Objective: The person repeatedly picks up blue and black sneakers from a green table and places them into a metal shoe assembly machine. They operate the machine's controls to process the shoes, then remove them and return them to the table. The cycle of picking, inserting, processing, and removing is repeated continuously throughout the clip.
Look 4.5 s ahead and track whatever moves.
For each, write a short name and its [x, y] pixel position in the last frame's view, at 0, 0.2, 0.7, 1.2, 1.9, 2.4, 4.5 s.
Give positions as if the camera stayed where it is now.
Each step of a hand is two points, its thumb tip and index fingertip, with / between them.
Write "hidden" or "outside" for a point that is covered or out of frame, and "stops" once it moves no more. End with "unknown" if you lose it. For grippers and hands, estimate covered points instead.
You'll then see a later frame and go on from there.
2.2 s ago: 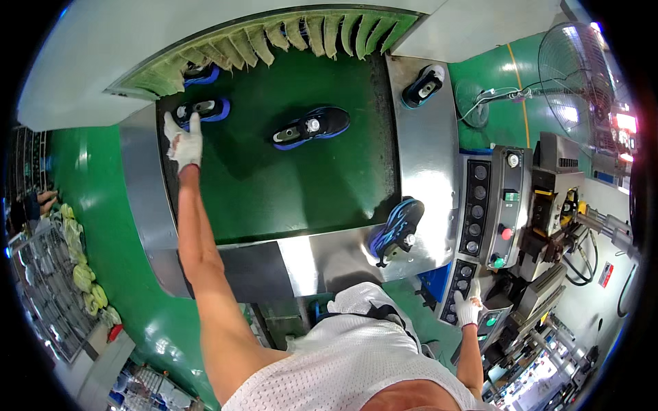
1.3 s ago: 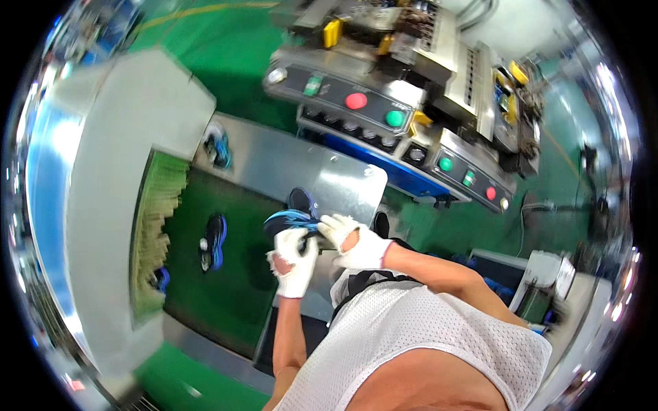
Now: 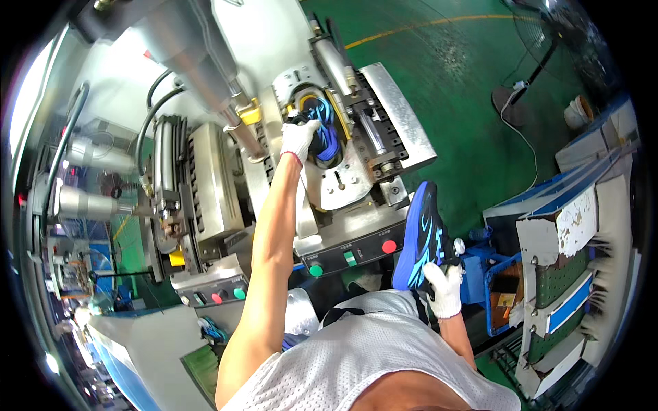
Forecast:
black and blue sneaker: [424, 238] [379, 189] [315, 112] [288, 146] hidden hidden hidden
black and blue sneaker: [283, 345] [283, 345] [283, 345] [283, 345] [292, 329] [332, 314] hidden
black and blue sneaker: [321, 128] [298, 164] [292, 328] [300, 326] [282, 343] [317, 311] hidden
left hand: [321, 121]/[304, 125] [299, 183]/[285, 170] [295, 340]/[283, 342] [309, 326]/[314, 334] [299, 345]/[286, 351] [330, 326]/[324, 324] [267, 376]/[260, 377]
right hand: [428, 264]/[431, 253] [390, 215]/[396, 194] [314, 122]/[314, 114] [293, 158]/[301, 125] [318, 331]/[310, 302] [339, 321]/[348, 314] [393, 288]/[397, 273]

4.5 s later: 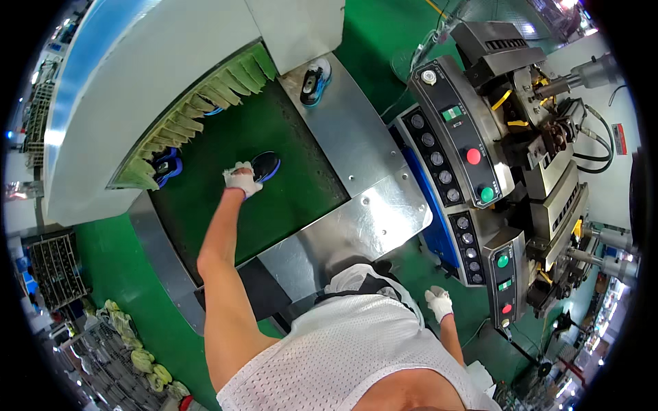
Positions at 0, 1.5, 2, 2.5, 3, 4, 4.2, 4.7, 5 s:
black and blue sneaker: [257, 171] [541, 238] [517, 237] [515, 238] [531, 111] [518, 94] [517, 98] [517, 98] hidden
black and blue sneaker: hidden [557, 117] [520, 101] [517, 93] [457, 149] [342, 208] [342, 208] [344, 224] [344, 224]
left hand: [256, 175]/[245, 164] [508, 149]/[517, 141] [505, 100]/[508, 87] [523, 89]/[519, 70] [432, 157]/[430, 126] [345, 231]/[329, 220] [351, 231]/[333, 221] [214, 192]/[198, 193] [165, 177]/[152, 178]
right hand: [426, 292]/[431, 288] [539, 267]/[533, 232] [515, 265]/[512, 238] [515, 262]/[508, 244] [536, 119]/[532, 115] [511, 80]/[512, 79] [485, 138]/[504, 119] [457, 216]/[474, 190] [451, 262]/[466, 241]

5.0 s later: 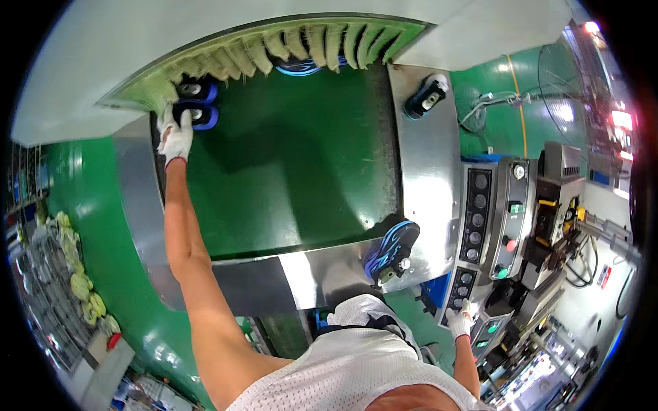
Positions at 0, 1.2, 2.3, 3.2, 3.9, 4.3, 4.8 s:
black and blue sneaker: [531, 328] [531, 328] [530, 337] [422, 254] [401, 246] [426, 264] [425, 383]
black and blue sneaker: [393, 252] [393, 252] [393, 252] [393, 252] [423, 256] [436, 286] [408, 401]
black and blue sneaker: [192, 115] [484, 357] [505, 367] [534, 332] stops
left hand: [187, 111]/[169, 104] [505, 360]/[521, 358] [527, 332]/[535, 320] [409, 264]/[397, 245] [386, 265]/[382, 239] [410, 276]/[405, 257] [415, 377]/[425, 358]
right hand: [447, 313]/[466, 300] [479, 355]/[482, 344] [495, 365]/[495, 361] [514, 318]/[525, 319] [400, 264]/[420, 257] [425, 284]/[423, 289] [401, 397]/[397, 394]

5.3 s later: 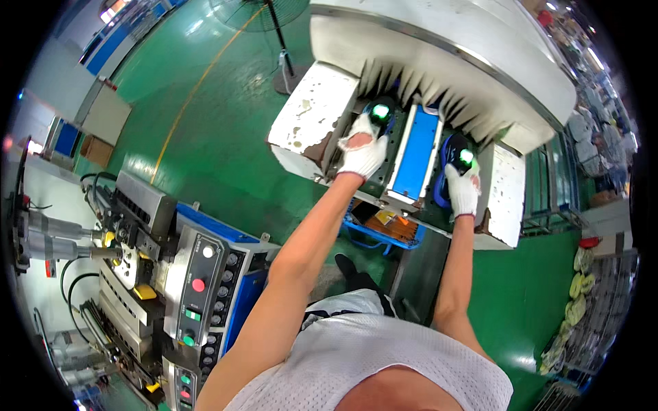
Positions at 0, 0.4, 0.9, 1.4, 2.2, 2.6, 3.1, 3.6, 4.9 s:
black and blue sneaker: hidden hidden hidden hidden [112, 354] [112, 354] [112, 354] [129, 336] [264, 396]
black and blue sneaker: outside outside outside outside [272, 410] [214, 397] [154, 354] [164, 339] [135, 326]
left hand: [385, 138]/[366, 115] [323, 242]/[321, 238] [283, 410]/[285, 410] outside [282, 404]/[275, 403] [199, 407]/[182, 408] [137, 363]/[130, 359] [132, 331]/[126, 336] [284, 384]/[285, 393]
right hand: [449, 165]/[472, 158] [368, 181]/[374, 159] [280, 297]/[272, 286] [277, 302]/[270, 290] [278, 398]/[267, 399] [219, 389]/[214, 374] [166, 349]/[167, 347] [175, 342]/[175, 327] [133, 334]/[131, 324]

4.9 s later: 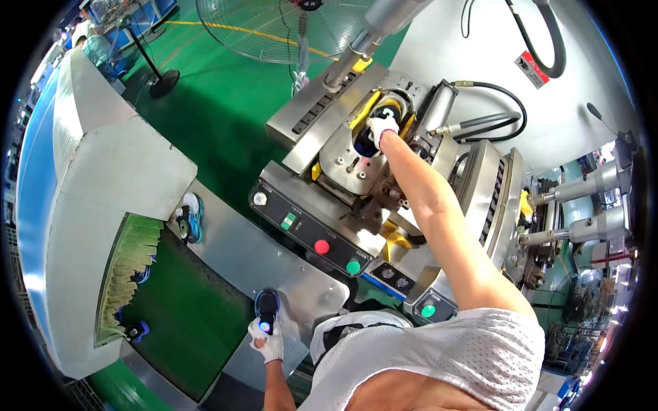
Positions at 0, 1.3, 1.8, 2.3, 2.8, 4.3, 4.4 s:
black and blue sneaker: [267, 311] [268, 313] [270, 310] [266, 309] [273, 308] [267, 325] [267, 325]
black and blue sneaker: [378, 129] [396, 134] [388, 131] [401, 114] [382, 131] hidden hidden
black and blue sneaker: [136, 331] [136, 331] [136, 331] [136, 331] [136, 331] [354, 290] [376, 299]
left hand: [275, 325]/[259, 320] [277, 327]/[260, 321] [277, 324]/[261, 318] [275, 321]/[258, 316] [283, 323]/[263, 310] [377, 347]/[387, 337] [418, 349]/[435, 336]
right hand: [368, 121]/[378, 120] [406, 100]/[409, 97] [383, 120]/[390, 118] [380, 104]/[386, 97] [364, 264]/[365, 229] [364, 339]/[373, 320] [387, 339]/[395, 320]

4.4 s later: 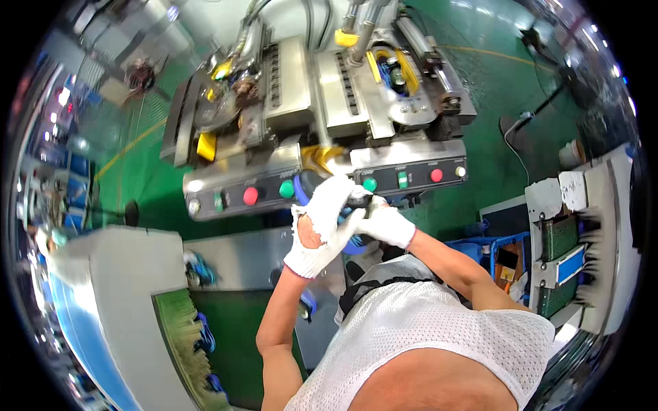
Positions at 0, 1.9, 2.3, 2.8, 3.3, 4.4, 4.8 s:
black and blue sneaker: [305, 302] [305, 302] [305, 302] [308, 253] [432, 246] [577, 281] hidden
black and blue sneaker: [393, 74] [304, 259] [282, 294] [289, 278] [407, 239] [574, 231] hidden
black and blue sneaker: [327, 208] [379, 67] hidden hidden hidden hidden hidden
left hand: [357, 210]/[351, 185] [319, 262]/[310, 272] [310, 281]/[291, 279] [313, 285]/[295, 285] [402, 261]/[386, 251] [499, 247]/[498, 243] [272, 293]/[268, 295]
right hand: [348, 227]/[345, 208] [381, 81]/[392, 71] [369, 204]/[356, 172] [313, 268]/[321, 249] [431, 260]/[435, 259] [549, 254]/[555, 250] [423, 236]/[423, 226]

